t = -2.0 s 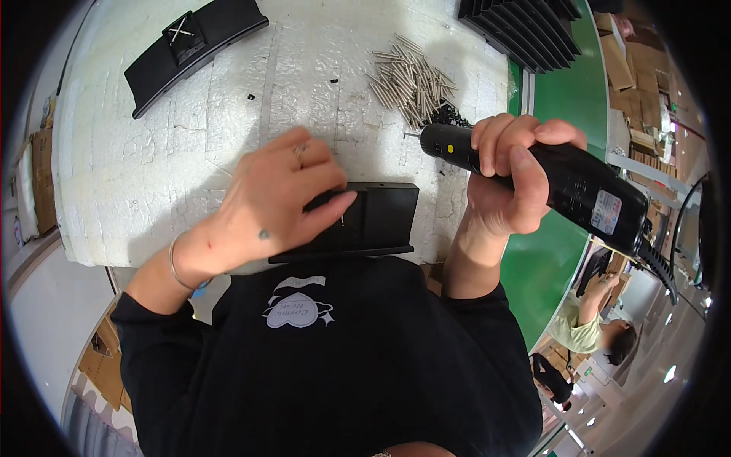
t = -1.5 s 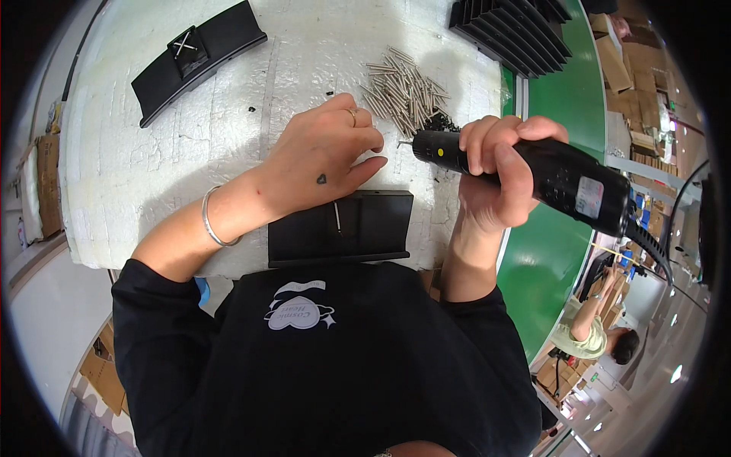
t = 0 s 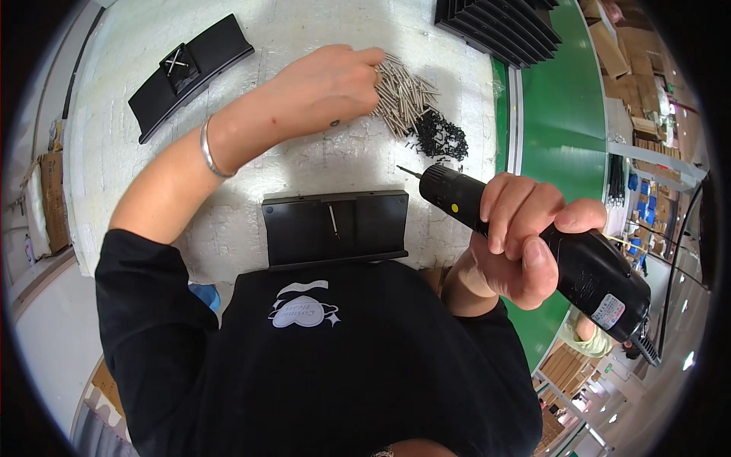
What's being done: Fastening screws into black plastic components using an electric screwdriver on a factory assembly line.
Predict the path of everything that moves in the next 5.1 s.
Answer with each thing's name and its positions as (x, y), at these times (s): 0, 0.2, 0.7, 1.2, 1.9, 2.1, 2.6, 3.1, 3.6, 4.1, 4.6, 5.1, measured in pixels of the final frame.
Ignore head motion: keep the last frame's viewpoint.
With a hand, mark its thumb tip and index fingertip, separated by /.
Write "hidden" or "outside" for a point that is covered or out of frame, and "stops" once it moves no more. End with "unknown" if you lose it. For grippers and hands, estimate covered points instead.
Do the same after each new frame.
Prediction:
black electric screwdriver: (539, 239) (540, 242) (477, 271) (466, 269) (444, 271) (436, 274) (544, 233) (534, 163) (557, 236) (551, 257) (550, 247) (482, 258)
curved black plastic panel: (336, 230) (336, 230) (336, 230) (336, 230) (336, 230) (336, 230) (333, 264) (334, 217) (326, 217) stops
thin metal spring: hidden hidden (339, 202) (346, 203) (350, 210) (351, 211) (342, 248) hidden hidden hidden hidden hidden
left hand: (349, 103)/(341, 98) (347, 119)/(347, 117) (323, 215)/(331, 206) (331, 217)/(339, 207) (342, 227)/(342, 222) (342, 232)/(342, 225) (316, 284)/(336, 229) (325, 181)/(334, 166) (403, 171)/(415, 153) (390, 190)/(403, 179) (347, 94)/(355, 87) (298, 202)/(302, 193)
right hand: (536, 255)/(576, 220) (539, 261)/(577, 226) (462, 320)/(519, 288) (443, 313)/(502, 280) (396, 297)/(451, 273) (385, 294)/(443, 268) (574, 254)/(611, 211) (514, 134)/(543, 113) (581, 265)/(615, 229) (570, 305)/(606, 274) (565, 277)/(595, 247) (475, 306)/(536, 265)

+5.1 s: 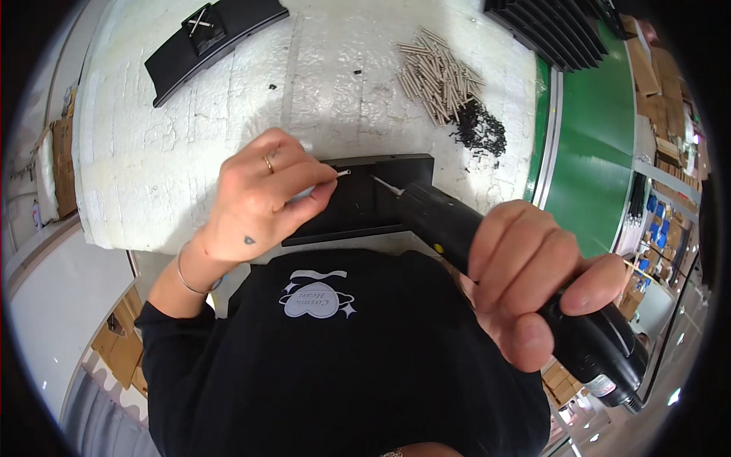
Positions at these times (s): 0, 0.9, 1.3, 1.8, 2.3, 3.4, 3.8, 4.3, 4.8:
black electric screwdriver: (528, 278) (473, 259) (444, 261) (554, 233) (586, 206) (593, 267) (584, 284) (580, 283) (589, 268)
curved black plastic panel: (354, 200) (354, 200) (354, 200) (359, 201) (375, 201) (368, 211) (363, 213) stops
thin metal spring: (342, 174) (333, 175) (336, 179) (367, 182) (391, 184) hidden hidden hidden (364, 197)
left hand: (323, 183)/(329, 175) (327, 187)/(328, 180) (338, 199)/(334, 193) (350, 221)/(354, 191) (367, 245)/(402, 190) (435, 173)/(446, 159) (444, 181)/(441, 165) (438, 186)/(449, 173) (401, 49)/(398, 45)
right hand: (511, 325)/(581, 295) (452, 292)/(521, 258) (389, 279)/(448, 254) (525, 252)/(583, 200) (576, 174)/(611, 155) (612, 312)/(651, 287) (597, 331)/(631, 310) (580, 323)/(619, 304) (591, 288)/(632, 265)

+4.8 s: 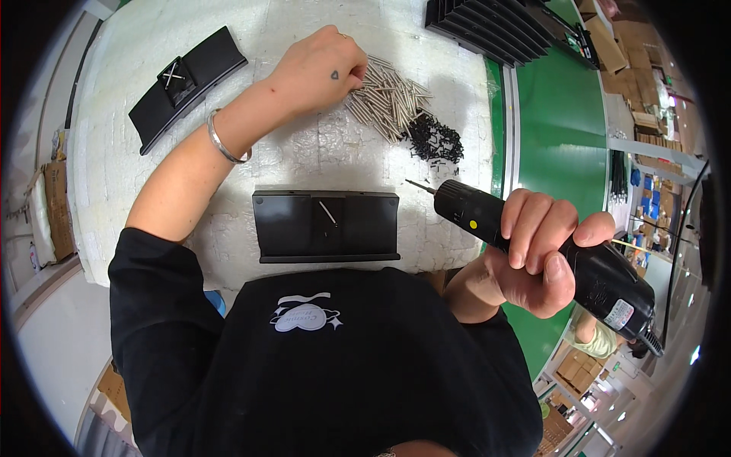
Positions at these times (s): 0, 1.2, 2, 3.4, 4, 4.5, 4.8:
black electric screwdriver: (548, 244) (455, 254) (407, 259) (558, 240) (562, 227) (564, 229) (572, 267)
curved black plastic panel: (327, 226) (327, 226) (327, 226) (322, 237) (177, 67) (182, 76) (182, 76)
left hand: (356, 75)/(353, 72) (324, 213)/(322, 203) (332, 222)/(334, 210) (321, 254)/(362, 191) (194, 101)/(179, 41) (399, 11)/outside outside
right hand: (554, 264)/(596, 232) (434, 285)/(487, 240) (366, 286)/(417, 251) (593, 276)/(632, 234) (582, 231)/(596, 206) (557, 224)/(577, 197) (566, 262)/(585, 240)

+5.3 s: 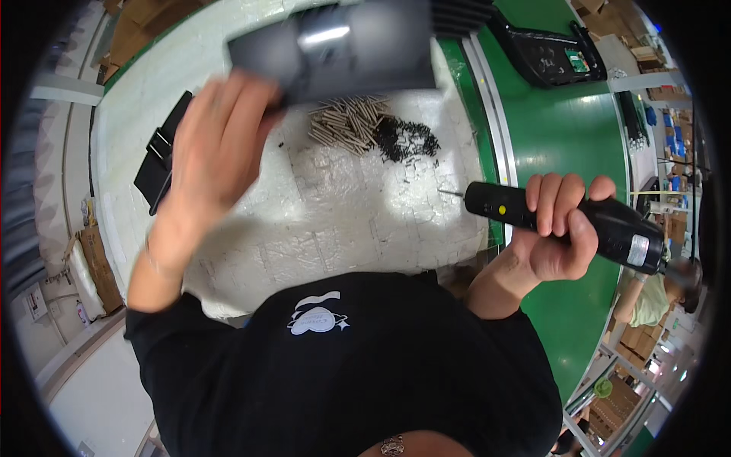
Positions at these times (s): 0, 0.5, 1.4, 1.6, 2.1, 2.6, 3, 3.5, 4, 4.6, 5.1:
black electric screwdriver: (565, 219) (497, 161) (545, 208) (535, 215) (508, 248) (494, 230) (480, 239) (381, 291) (362, 281) (318, 295) (509, 205)
curved black plastic panel: (333, 51) (326, 252) (331, 257) stops
left hand: (277, 113)/(277, 94) (311, 290)/(309, 238) (396, 168)/(393, 161) (399, 175)/(395, 166) (388, 194)/(391, 188) (329, 158)/(331, 146) (302, 159)/(306, 155) (310, 252)/(306, 243) (313, 251)/(308, 245) (328, 258)/(321, 254) (327, 268)/(319, 261)
right hand: (578, 219)/(598, 178) (477, 144)/(497, 110) (565, 206)/(596, 158) (557, 228)/(591, 181) (496, 284)/(550, 249) (489, 254)/(535, 207) (488, 267)/(532, 220) (372, 350)/(407, 309) (354, 319)/(375, 289) (304, 315)/(302, 290) (508, 198)/(532, 146)

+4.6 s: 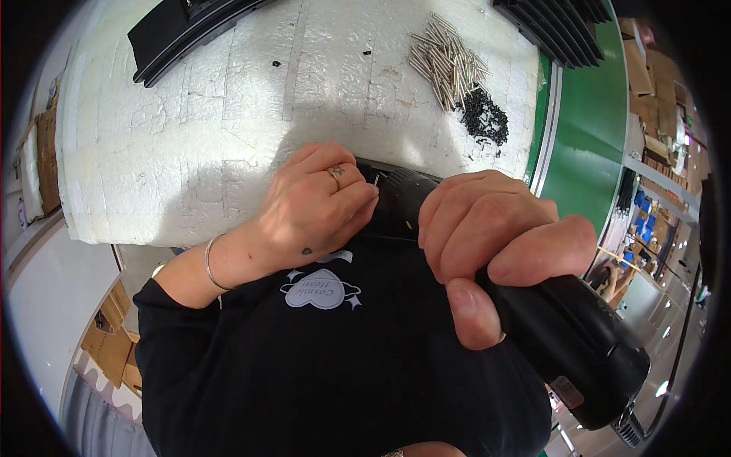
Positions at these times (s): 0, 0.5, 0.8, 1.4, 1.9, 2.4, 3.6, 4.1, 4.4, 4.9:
black electric screwdriver: (514, 280) (597, 236) (585, 218) (597, 266) (597, 268) (593, 272) (589, 270) (535, 281) (533, 283) (519, 282)
thin metal spring: hidden hidden hidden hidden hidden hidden (406, 79) (389, 180) stops
left hand: (365, 201)/(365, 196) (360, 214)/(360, 203) (373, 204)/(378, 194) (453, 172)/(465, 158) (459, 176)/(475, 166) (448, 180)/(458, 169) (409, 82)/(413, 80) (368, 183)/(375, 176) (369, 184)/(376, 178) (373, 190)/(380, 183)
right hand: (433, 292)/(510, 272) (599, 230)/(630, 206) (579, 201)/(605, 180) (609, 292)/(641, 269) (609, 308)/(638, 286) (596, 313)/(633, 295) (585, 295)/(621, 277) (505, 335)/(564, 303) (504, 327)/(564, 302) (477, 317)/(543, 301)

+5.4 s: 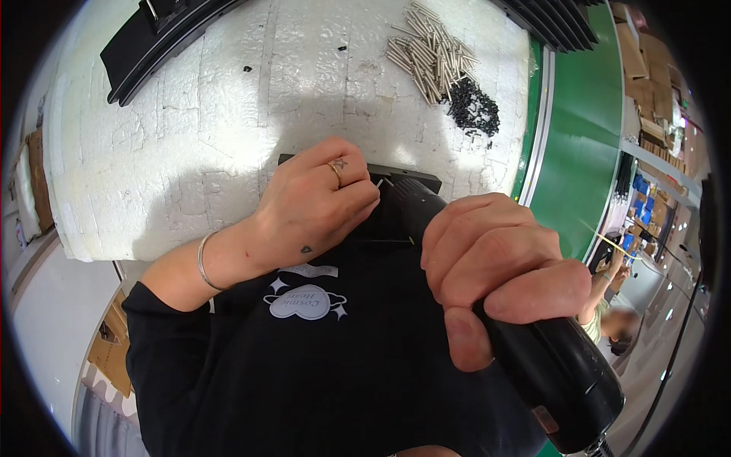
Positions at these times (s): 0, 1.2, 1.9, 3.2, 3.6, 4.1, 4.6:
black electric screwdriver: (505, 295) (600, 223) (613, 240) (600, 262) (551, 258) (539, 247) (529, 244)
curved black plastic panel: (377, 214) (362, 181) stops
left hand: (368, 200)/(362, 199) (370, 145)/(391, 123) (467, 127)/(486, 118) (400, 31)/(405, 22) (323, 164)/(331, 151) (332, 165)/(336, 154) (329, 165)/(336, 155)
right hand: (428, 321)/(507, 307) (614, 238)/(647, 215) (624, 271)/(649, 256) (607, 297)/(637, 278) (533, 302)/(604, 272) (515, 280)/(592, 243) (504, 277)/(579, 247)

